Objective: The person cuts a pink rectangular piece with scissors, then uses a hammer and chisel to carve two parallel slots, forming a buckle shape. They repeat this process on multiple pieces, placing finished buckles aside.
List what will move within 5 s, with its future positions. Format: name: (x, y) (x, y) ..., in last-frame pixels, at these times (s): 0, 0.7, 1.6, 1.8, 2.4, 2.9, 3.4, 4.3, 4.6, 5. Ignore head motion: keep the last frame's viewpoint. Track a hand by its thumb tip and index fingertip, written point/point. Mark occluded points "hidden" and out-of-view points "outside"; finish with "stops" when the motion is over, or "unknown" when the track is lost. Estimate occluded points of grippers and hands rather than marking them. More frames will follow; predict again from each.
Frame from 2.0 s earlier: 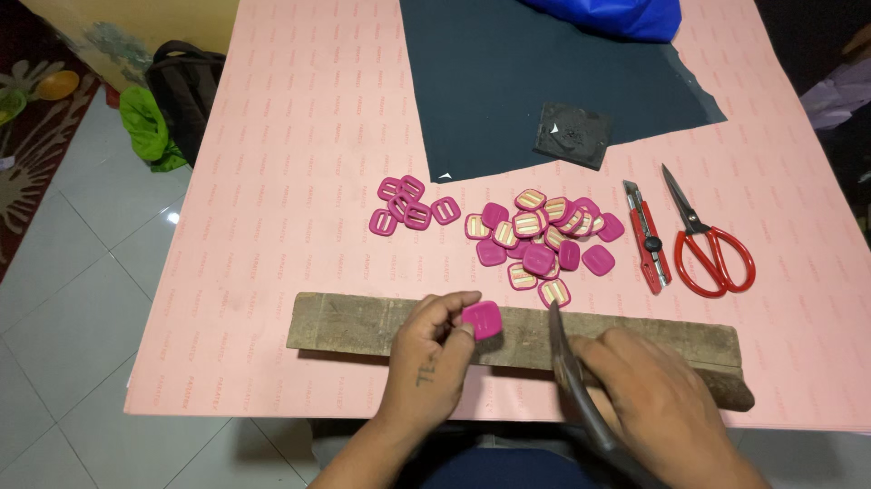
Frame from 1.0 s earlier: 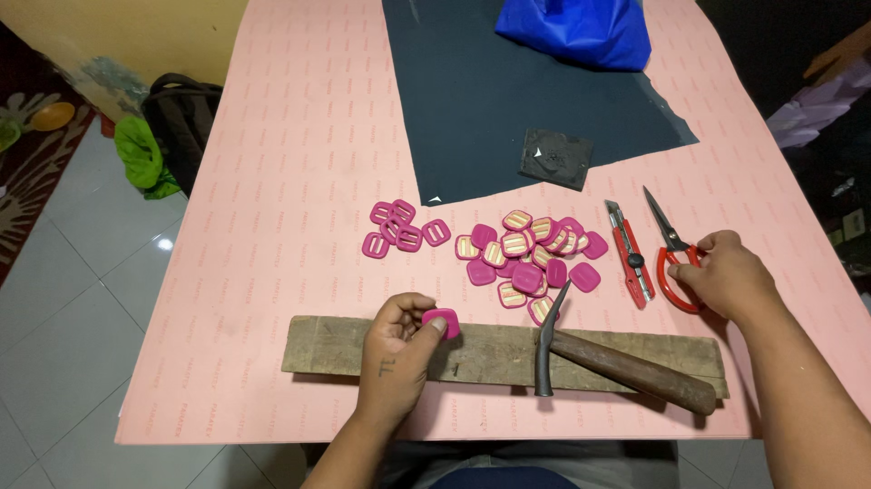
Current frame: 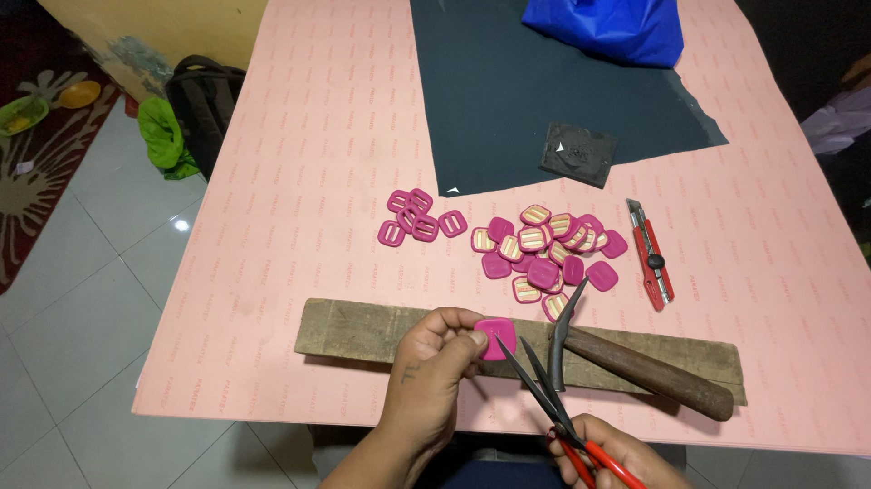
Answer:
pink buckle piece: (495, 338) (496, 336) (495, 349) (493, 345) (493, 350) (480, 336) (490, 358) (486, 350) (499, 348) (488, 345)
red-handled scissors: (569, 432) (564, 435) (552, 442) (559, 447) (552, 443) (554, 444) (564, 449) (560, 449) (571, 448) (560, 442)
left hand: (479, 338)/(484, 327) (485, 345)/(483, 336) (482, 353)/(477, 349) (485, 355)/(479, 348) (478, 355)/(475, 350) (468, 338)/(465, 331) (474, 349)/(484, 343) (472, 345)/(476, 325) (490, 358)/(494, 337) (483, 357)/(489, 335)
right hand: (598, 467)/(557, 446) (583, 470)/(561, 460) (560, 486)/(554, 465) outside/(559, 467) (566, 488)/(561, 467) (567, 488)/(563, 466) (590, 486)/(570, 481) outside/(573, 478) (588, 484)/(563, 470) outside/(572, 455)

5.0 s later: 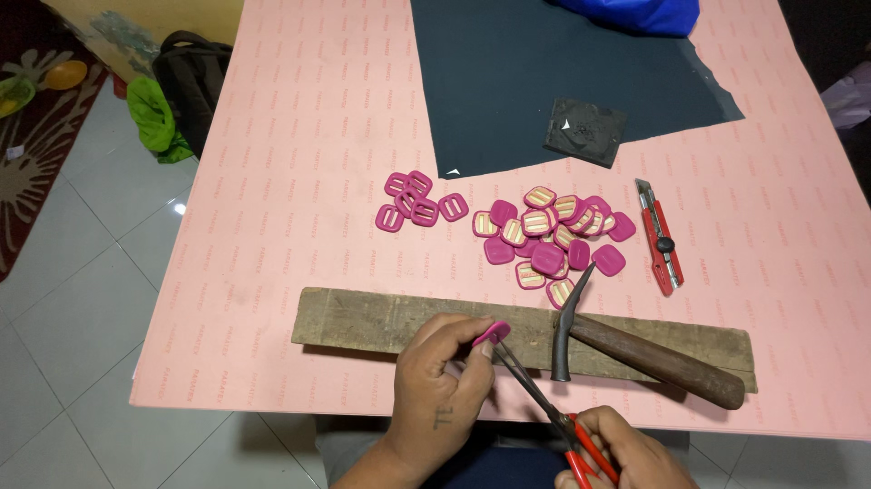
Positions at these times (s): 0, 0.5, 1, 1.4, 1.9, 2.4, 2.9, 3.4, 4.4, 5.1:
pink buckle piece: (491, 333) (494, 341) (491, 343) (493, 347) (477, 327) (491, 347) (497, 350) (494, 350) (502, 340) (501, 352)
left hand: (486, 346)/(492, 323) (484, 348)/(496, 328) (483, 351)/(491, 331) (486, 354)/(493, 332) (471, 338)/(470, 308) (471, 330)/(474, 313) (476, 335)/(482, 343) (475, 335)/(485, 343) (487, 342)/(492, 342) (480, 346)/(489, 358)
right hand: (560, 479)/(575, 438) (551, 477)/(572, 429) (554, 474)/(573, 441) (550, 476)/(575, 445) (577, 470)/(574, 430) stops

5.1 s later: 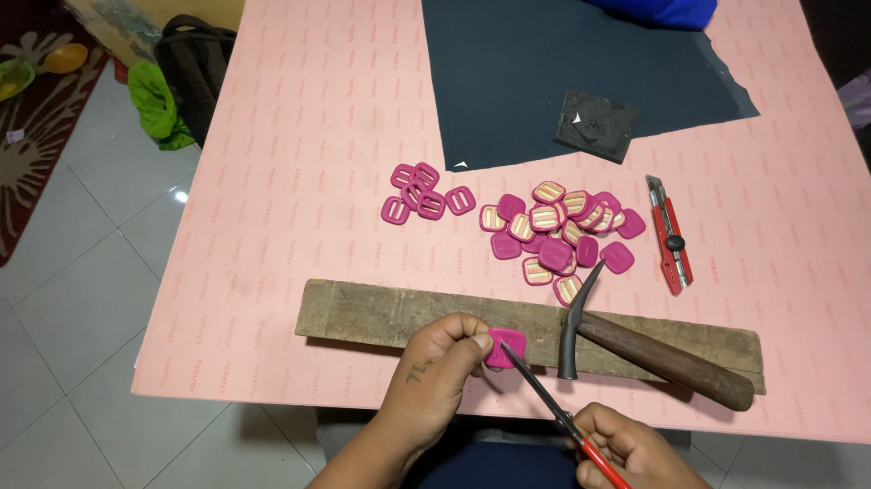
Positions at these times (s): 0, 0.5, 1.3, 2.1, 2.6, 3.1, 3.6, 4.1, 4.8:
pink buckle piece: (505, 348) (497, 334) (495, 343) (502, 344) (495, 337) (447, 281) (449, 279) (443, 322) (444, 293)
hammer with wooden handle: (637, 348) (637, 348) (637, 348) (637, 348) (637, 348) (637, 348) (628, 345) (635, 370) (655, 393)
red-handled scissors: (572, 428) (571, 425) (569, 427) (573, 421) (589, 419) (694, 248) (689, 260) stops
long wooden block: (528, 333) (528, 333) (528, 333) (528, 333) (528, 333) (528, 333) (529, 334) (532, 355) (536, 346)
left hand: (484, 342)/(493, 354) (488, 337)/(488, 333) (476, 328)/(488, 344) (479, 333)/(492, 348) (474, 327)/(485, 342) (438, 280)/(435, 283) (441, 282)/(436, 284) (432, 330)/(432, 327) (435, 300)/(427, 300)
right hand: (577, 473)/(571, 447) (574, 470)/(585, 448) (566, 473)/(573, 433) (566, 468)/(591, 430) (588, 464)/(605, 421) (701, 277)/(719, 265) (597, 389)/(617, 320) (630, 395)/(642, 341) (627, 410)/(641, 368)

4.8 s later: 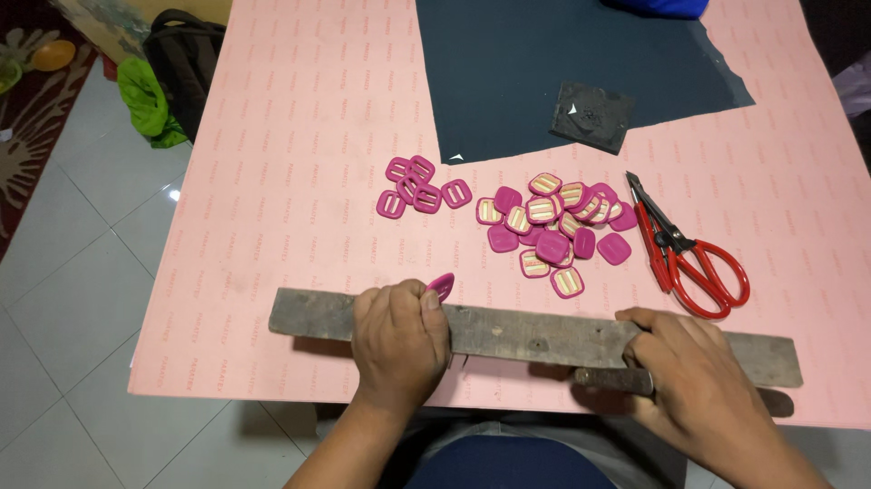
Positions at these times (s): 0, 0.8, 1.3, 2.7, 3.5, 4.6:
pink buckle piece: (441, 287) (501, 313) (501, 313) (503, 341) (518, 343) (541, 366)
hammer with wooden handle: (653, 383) (630, 369) (628, 386) (607, 429) (613, 411) (612, 435)
long wooden block: (533, 338) (527, 322) stops
left hand: (432, 294)/(424, 294) (488, 319)/(488, 289) (486, 319)/(493, 311) (490, 350)/(492, 319) (505, 340)/(507, 341) (513, 362)/(517, 361)
right hand: (625, 400)/(638, 358) (613, 391)/(620, 349) (615, 408)/(620, 363) (539, 418)/(577, 410) (556, 388)/(577, 371) (551, 427)/(592, 420)

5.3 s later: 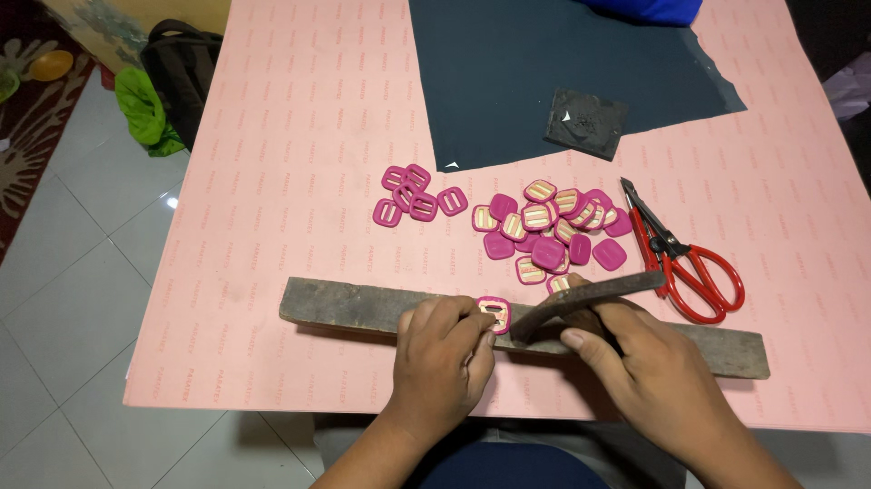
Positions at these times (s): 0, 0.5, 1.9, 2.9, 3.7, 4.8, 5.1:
pink buckle piece: (493, 315) (493, 320) (497, 324) (492, 327) (482, 333) (510, 333) (502, 336)
hammer with wooden handle: (592, 322) (557, 292) (590, 326) (595, 324) (533, 323) (632, 400) (595, 433)
left hand: (490, 337)/(492, 322) (489, 344)/(480, 331) (511, 361)/(482, 301) (483, 348)/(493, 297) (488, 348)/(492, 300) (488, 339)/(498, 327) (497, 345)/(499, 325)
right hand: (567, 337)/(577, 305) (535, 304)/(547, 284) (565, 342)/(571, 319) (577, 323)/(564, 299) (531, 351)/(527, 315) (589, 409)/(600, 363) (563, 411)/(557, 360)

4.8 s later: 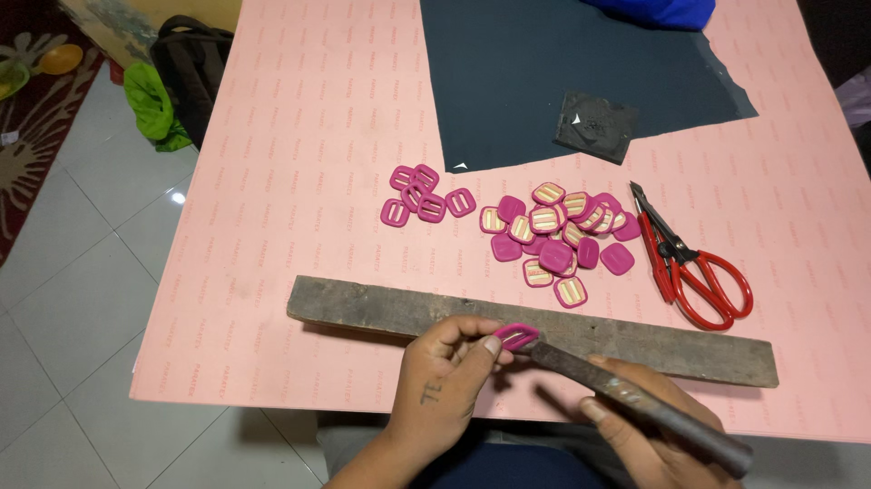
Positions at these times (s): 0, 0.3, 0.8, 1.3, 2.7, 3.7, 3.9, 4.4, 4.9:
pink buckle piece: (516, 336) (507, 338) (513, 345) (516, 354) (542, 372) (541, 377) (535, 379) (514, 368) (515, 376)
hammer with wooden handle: (637, 405) (600, 437) (593, 434) (600, 424) (603, 436) (607, 420) (602, 430) (586, 443) (607, 419)
left hand: (494, 341)/(504, 329) (502, 347)/(505, 327) (505, 348)/(511, 338) (506, 356)/(518, 349) (523, 378)/(531, 375) (511, 379)/(533, 369) (511, 381)/(532, 369) (501, 369)/(511, 358) (509, 386)/(523, 361)
right hand: (593, 413)/(605, 367) (568, 414)/(563, 363) (555, 424)/(539, 376) (562, 422)/(557, 361) (560, 436)/(546, 371) (566, 428)/(558, 380) (556, 420)/(563, 375) (559, 428)/(561, 394) (569, 426)/(549, 395)

